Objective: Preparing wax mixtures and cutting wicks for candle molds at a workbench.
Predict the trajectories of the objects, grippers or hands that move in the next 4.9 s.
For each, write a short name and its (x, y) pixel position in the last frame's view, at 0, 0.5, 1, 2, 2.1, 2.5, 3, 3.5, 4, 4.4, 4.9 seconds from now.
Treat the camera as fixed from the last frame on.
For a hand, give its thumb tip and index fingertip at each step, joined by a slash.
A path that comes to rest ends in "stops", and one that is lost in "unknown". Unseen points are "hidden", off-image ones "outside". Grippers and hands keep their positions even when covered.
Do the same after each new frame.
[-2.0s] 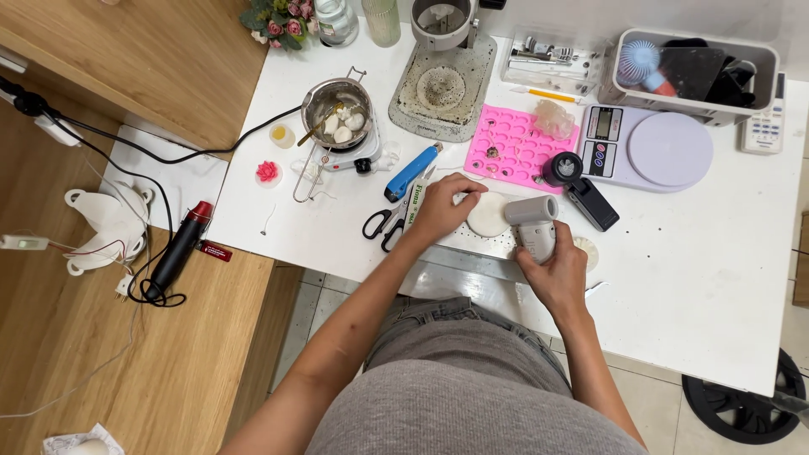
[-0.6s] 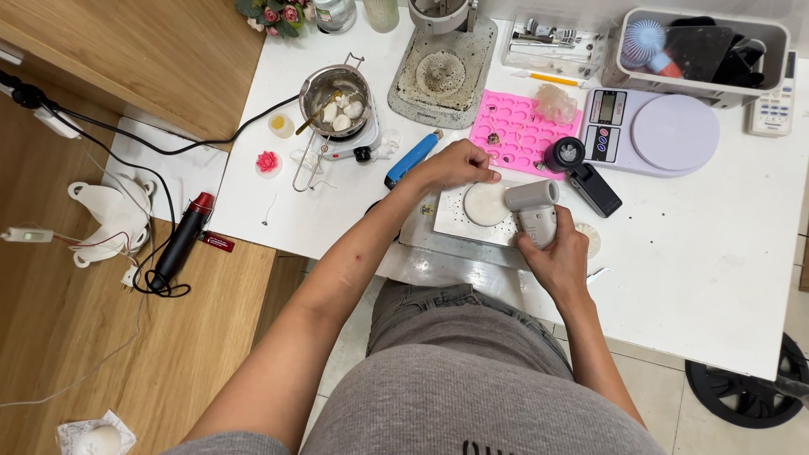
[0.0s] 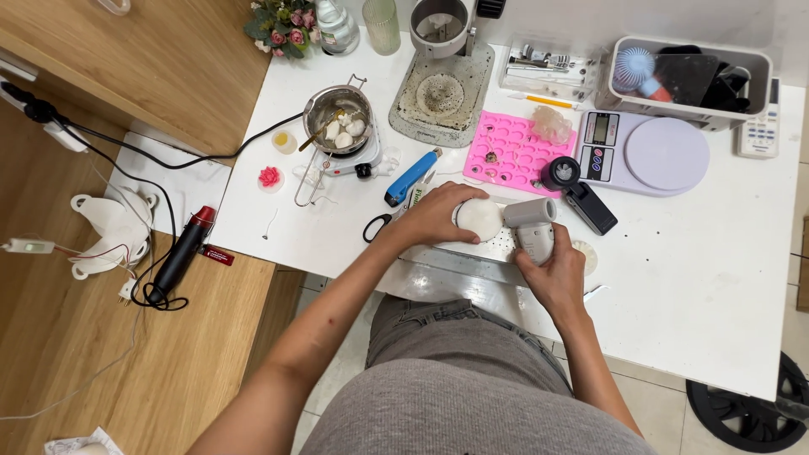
blue utility knife: (412, 177) (412, 177) (412, 177) (401, 172) (403, 167) (402, 160) (440, 219) (476, 241) (482, 255) (490, 268) (485, 270)
grey handheld fan: (533, 229) (530, 227) (534, 234) (506, 228) (507, 198) stops
round white wax mold: (479, 219) (483, 221) (482, 220) (471, 197) stops
left hand: (476, 246)/(488, 199) (497, 247)/(478, 195) (498, 247)/(474, 191) (385, 193)/(373, 176) (390, 191)/(375, 171) (405, 184)/(389, 178) (410, 253)/(417, 249) (460, 207)/(497, 158) (466, 217)/(478, 164) (468, 230)/(487, 172) (433, 216)/(436, 197)
right hand: (518, 254)/(544, 225) (519, 253)/(543, 220) (519, 256)/(551, 232) (524, 240)/(548, 224) (544, 236)/(555, 232) (522, 259)/(522, 253) (426, 249)/(423, 242) (468, 268)/(467, 264) (457, 292)/(469, 273) (487, 302)/(494, 282) (477, 303)/(496, 279)

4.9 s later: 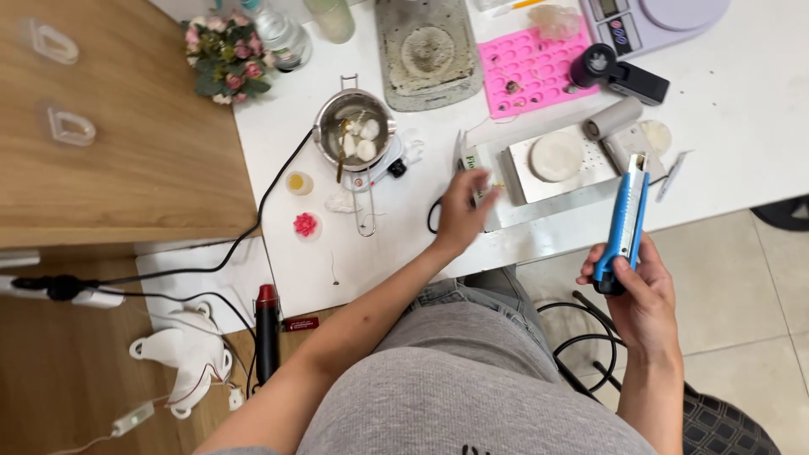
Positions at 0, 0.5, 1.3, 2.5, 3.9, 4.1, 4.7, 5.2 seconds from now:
blue utility knife: (624, 224) (595, 222) (595, 240) (582, 240) stops
left hand: (500, 193)/(488, 174) (392, 175)/(395, 174) (389, 179)/(411, 182) (556, 193)/(547, 125) (557, 192)/(548, 126) (556, 192)/(548, 126) (549, 194)/(548, 124) (554, 200)/(536, 130)
right hand: (618, 259)/(616, 226) (590, 257)/(591, 222) (603, 255)/(592, 244) (586, 251)/(578, 242) stops

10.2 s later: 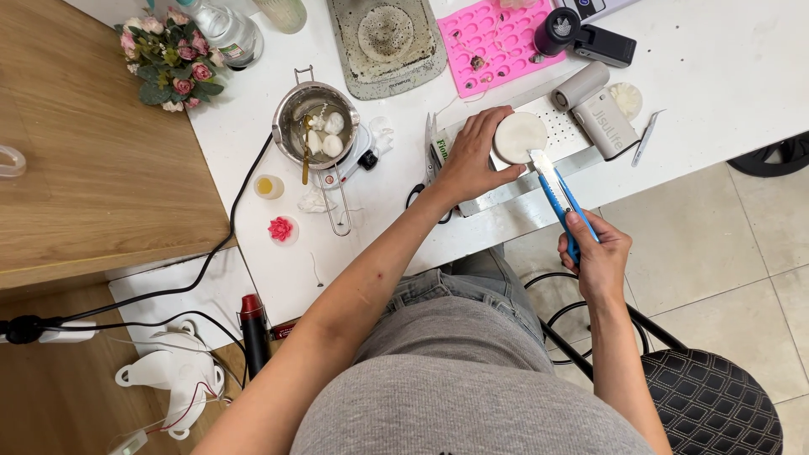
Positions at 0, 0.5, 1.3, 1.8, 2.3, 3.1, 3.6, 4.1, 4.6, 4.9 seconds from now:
blue utility knife: (561, 202) (556, 201) (567, 201) (554, 200) (553, 208) (510, 204) (540, 201) (593, 196) (576, 193) (572, 193)
left hand: (521, 171)/(510, 107) (520, 171)/(510, 106) (522, 169)/(510, 106) (521, 171)/(509, 107) (514, 183)/(504, 101) (427, 129)/(431, 123) (282, 114)/(297, 103) (502, 162)/(516, 88) (520, 168)/(523, 99) (525, 169)/(516, 100)
right hand: (571, 212)/(561, 212) (566, 213)/(556, 213) (577, 211)/(566, 211) (566, 211)/(555, 210) (564, 217)/(553, 216) (526, 213)/(517, 204) (555, 214)/(544, 209) (613, 208)/(595, 207) (592, 205)/(577, 198) (590, 202)/(578, 195)

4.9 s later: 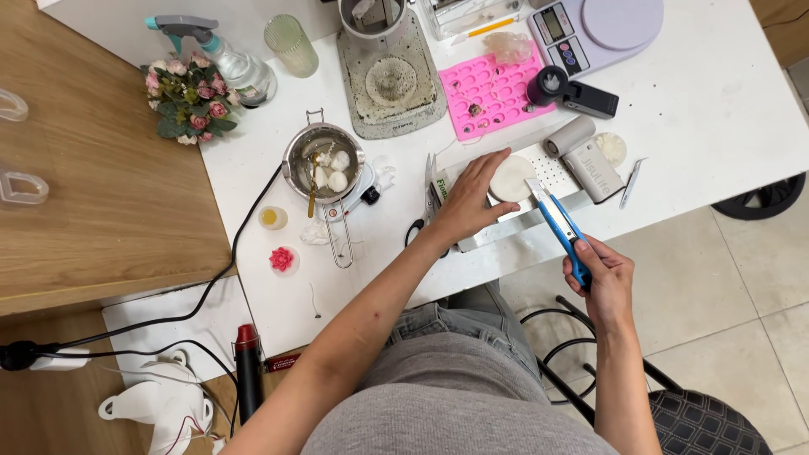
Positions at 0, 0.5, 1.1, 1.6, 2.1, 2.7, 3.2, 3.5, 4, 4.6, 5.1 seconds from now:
blue utility knife: (562, 231) (556, 233) (565, 227) (556, 231) (550, 234) (552, 236) (541, 234) (544, 236) (549, 238) (585, 238) (570, 240)
left hand: (518, 210)/(507, 148) (517, 210)/(505, 146) (518, 206)/(504, 145) (516, 205)/(504, 143) (516, 205)/(502, 143) (504, 205)/(501, 172) (446, 169)/(446, 164) (306, 147)/(310, 142) (327, 149)/(311, 154) (467, 177)/(459, 168) (514, 211)/(510, 140)
right hand: (580, 240)/(568, 233) (573, 242)/(559, 235) (583, 235)/(569, 229) (574, 240)/(560, 235) (569, 244)/(554, 237) (575, 249)/(556, 243) (562, 245)/(546, 234) (565, 249)/(550, 239) (571, 252)/(555, 241) (609, 249)/(586, 246) (579, 262)/(568, 246)

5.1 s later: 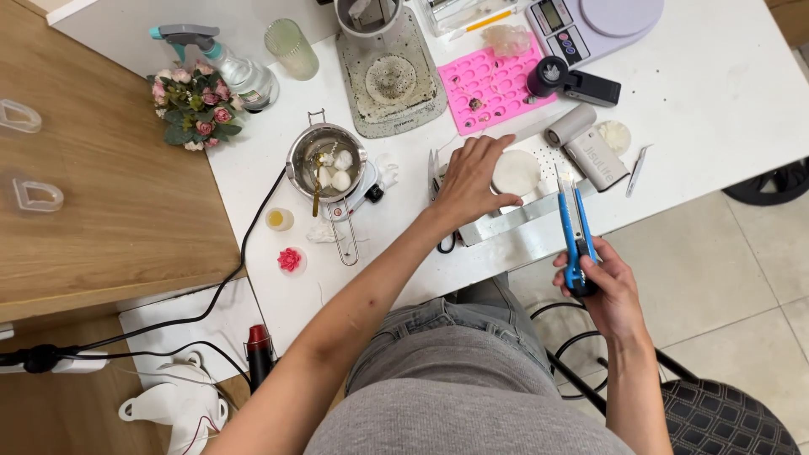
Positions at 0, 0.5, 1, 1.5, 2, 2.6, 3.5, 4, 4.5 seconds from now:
blue utility knife: (575, 234) (559, 224) (567, 216) (564, 216) (560, 217) (577, 221) (581, 208) (587, 202) (578, 196)
round white wax mold: (516, 173) (509, 160) (512, 160) (514, 160) (512, 162) (508, 162) (509, 157) stops
left hand: (517, 206)/(511, 135) (514, 193)/(490, 140) (518, 193)/(493, 128) (521, 194)/(499, 134) (519, 195)/(498, 136) (520, 197)/(491, 133) (517, 189)/(497, 134) (503, 189)/(503, 121) (515, 189)/(500, 131)
right hand: (585, 256)/(574, 240) (572, 240)/(562, 236) (579, 230)/(578, 240) (574, 229)/(573, 240) (573, 230)/(572, 240) (586, 232)/(583, 238) (582, 228)/(603, 220) (591, 223)/(607, 216) (582, 216)/(602, 207)

